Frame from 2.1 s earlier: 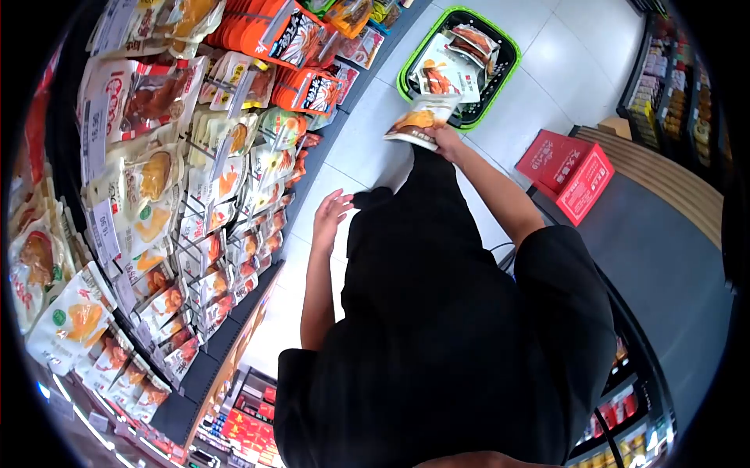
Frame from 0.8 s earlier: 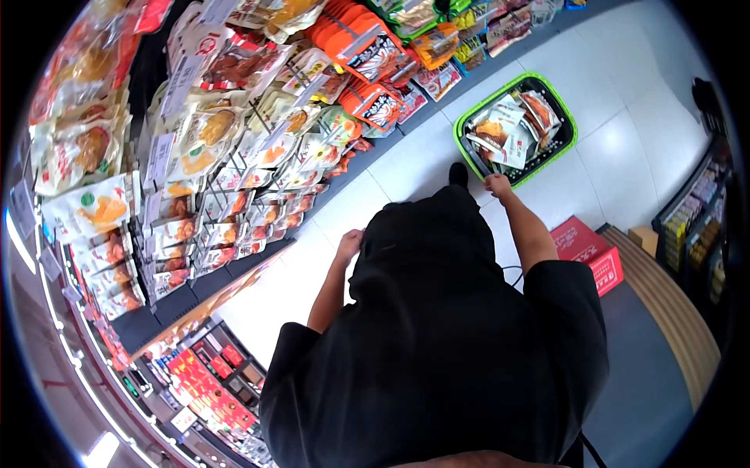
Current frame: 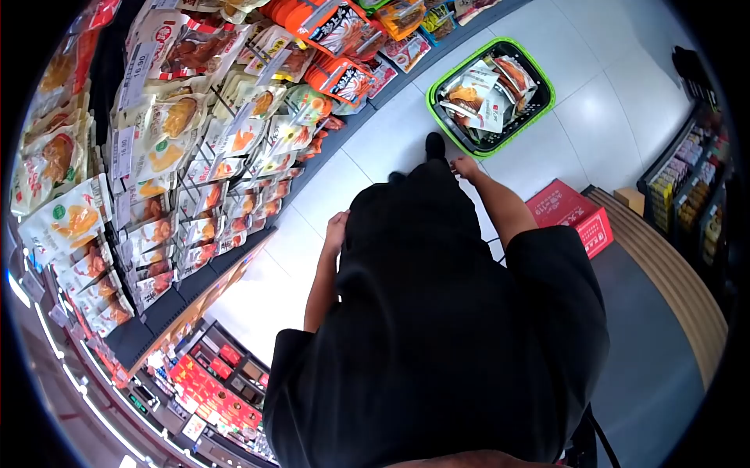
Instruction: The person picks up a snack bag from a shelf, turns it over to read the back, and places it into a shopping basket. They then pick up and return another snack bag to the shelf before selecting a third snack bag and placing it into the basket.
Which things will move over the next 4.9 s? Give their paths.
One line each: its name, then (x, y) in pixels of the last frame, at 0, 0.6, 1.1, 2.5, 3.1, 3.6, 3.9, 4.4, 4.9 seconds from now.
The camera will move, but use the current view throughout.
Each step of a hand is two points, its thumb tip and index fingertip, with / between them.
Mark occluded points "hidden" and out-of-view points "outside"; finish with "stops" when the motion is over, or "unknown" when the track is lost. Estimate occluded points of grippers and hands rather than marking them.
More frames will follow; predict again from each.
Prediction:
left hand: (349, 210)/(355, 218) (343, 235)/(345, 231) (355, 248)/(360, 246) (372, 192)/(377, 190) (376, 182)/(376, 192) stops
right hand: (451, 162)/(450, 166) (452, 178)/(450, 177) (464, 186)/(462, 186) (467, 144)/(467, 145) (470, 138)/(472, 141) stops

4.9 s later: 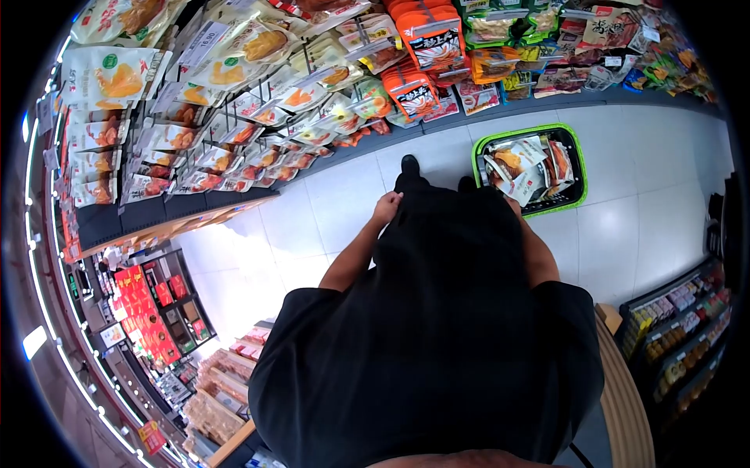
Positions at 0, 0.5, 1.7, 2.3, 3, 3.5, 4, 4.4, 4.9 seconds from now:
left hand: (402, 194)/(398, 203) (400, 191)/(397, 199) (401, 190)/(398, 199) (402, 190)/(398, 199) (402, 189)/(399, 198) (403, 190)/(398, 200) (400, 191)/(397, 200) (384, 198)/(385, 207) (370, 199)/(374, 206)
right hand: (499, 197)/(498, 200) (499, 194)/(498, 199) (497, 196)/(498, 199) (499, 195)/(498, 198) (498, 195)/(504, 191) (498, 196)/(500, 198) (498, 123)/(492, 126) outside outside

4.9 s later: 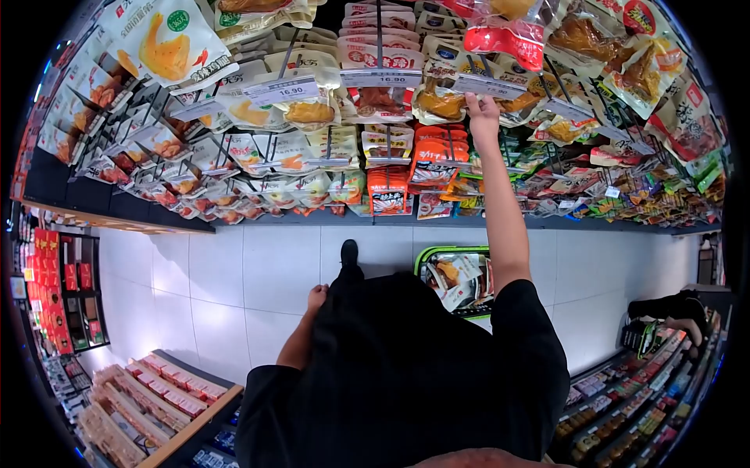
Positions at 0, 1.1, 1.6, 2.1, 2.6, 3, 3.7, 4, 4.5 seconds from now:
yellow and white snack bag with red label: (564, 124) (564, 124) (564, 124) (564, 124) (564, 124) (564, 124) (564, 124) (563, 121) (567, 143)
right hand: (469, 94)/(466, 98) (467, 86)/(466, 80) (469, 100)/(476, 90) (476, 146)/(482, 133) (491, 126)/(510, 103) (467, 96)/(482, 79) (526, 130)/(528, 123) (577, 136)/(576, 134) (590, 156)/(588, 158)

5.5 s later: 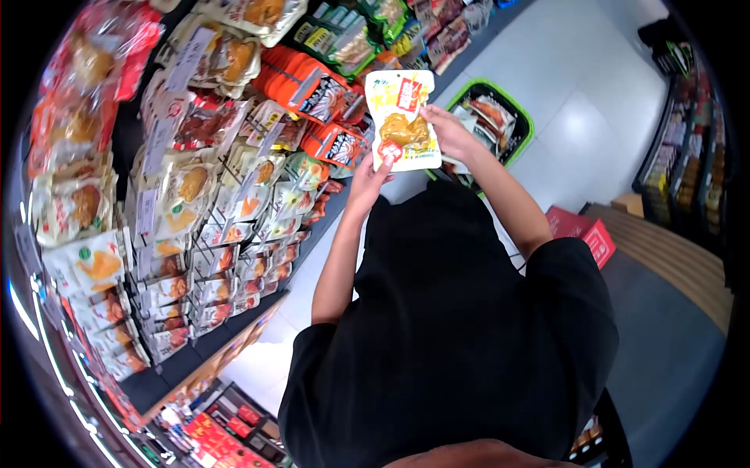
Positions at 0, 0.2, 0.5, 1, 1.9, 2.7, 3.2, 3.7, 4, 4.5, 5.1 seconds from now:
yellow and white snack bag with red label: (402, 121) (409, 148) (405, 155) (393, 143) (397, 126) (369, 153) (367, 156) (353, 150) (352, 150) (355, 150) (347, 146)
left hand: (388, 158)/(390, 150) (398, 169)/(399, 164) (395, 177)/(397, 175) (389, 169)/(388, 167) (373, 149)/(382, 152) (353, 171)/(354, 161) (350, 176)/(352, 166) (340, 171)/(343, 161) (341, 171)/(342, 162) (342, 172)/(344, 161) (336, 170)/(338, 160)
right hand: (422, 109)/(414, 111) (420, 151)/(409, 143) (415, 170)/(406, 157) (403, 163)/(398, 145) (411, 154)/(402, 130) (393, 147)/(383, 152) (393, 148)/(382, 156) (392, 154)/(390, 162) (391, 153)/(393, 164) (393, 151)/(385, 161) (389, 161)/(385, 163)

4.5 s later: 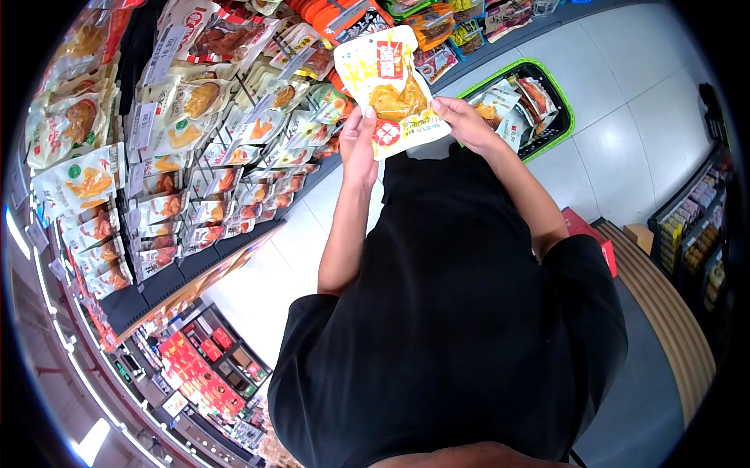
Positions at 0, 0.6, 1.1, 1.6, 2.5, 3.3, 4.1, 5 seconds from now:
yellow and white snack bag with red label: (390, 91) (382, 86) (377, 85) (378, 89) (377, 89) (379, 91) (379, 92) (374, 86)
right hand: (433, 103)/(420, 112) (426, 112)/(420, 114) (426, 120)/(419, 116) (427, 122)/(420, 120) (431, 111)/(424, 112) (437, 104)/(424, 109) (437, 104)/(425, 109) (430, 103)/(422, 109)

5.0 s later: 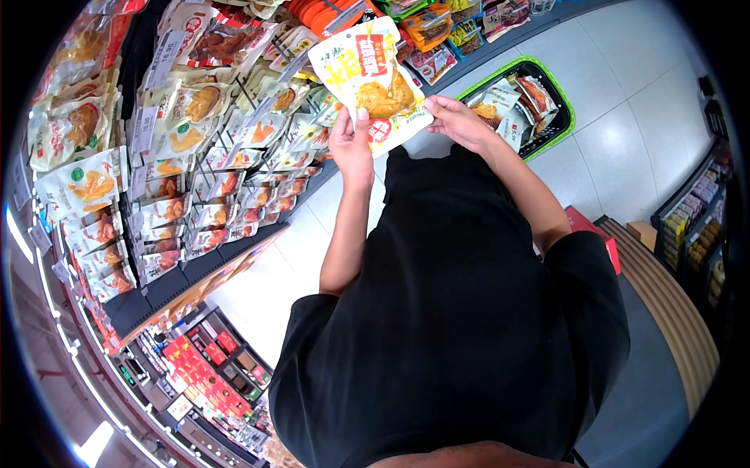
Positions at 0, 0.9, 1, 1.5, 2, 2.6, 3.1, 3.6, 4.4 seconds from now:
yellow and white snack bag with red label: (371, 87) (373, 83) (375, 83) (374, 79) (372, 78) (409, 98) (495, 133) (510, 153) (505, 126)
left hand: (362, 112)/(356, 100) (364, 109)/(356, 96) (370, 110)/(353, 95) (398, 123)/(356, 96) (393, 122)/(354, 95) (414, 132)/(392, 98) (380, 146)/(384, 143) (375, 214)/(377, 211) (379, 205)/(383, 202)
right hand: (428, 102)/(420, 108) (432, 96)/(420, 102) (433, 94)/(422, 101) (433, 93)/(426, 104) (432, 93)/(420, 100) (437, 98)/(428, 98) (504, 133)/(499, 134) (509, 152)/(504, 154) (487, 164)/(489, 163)

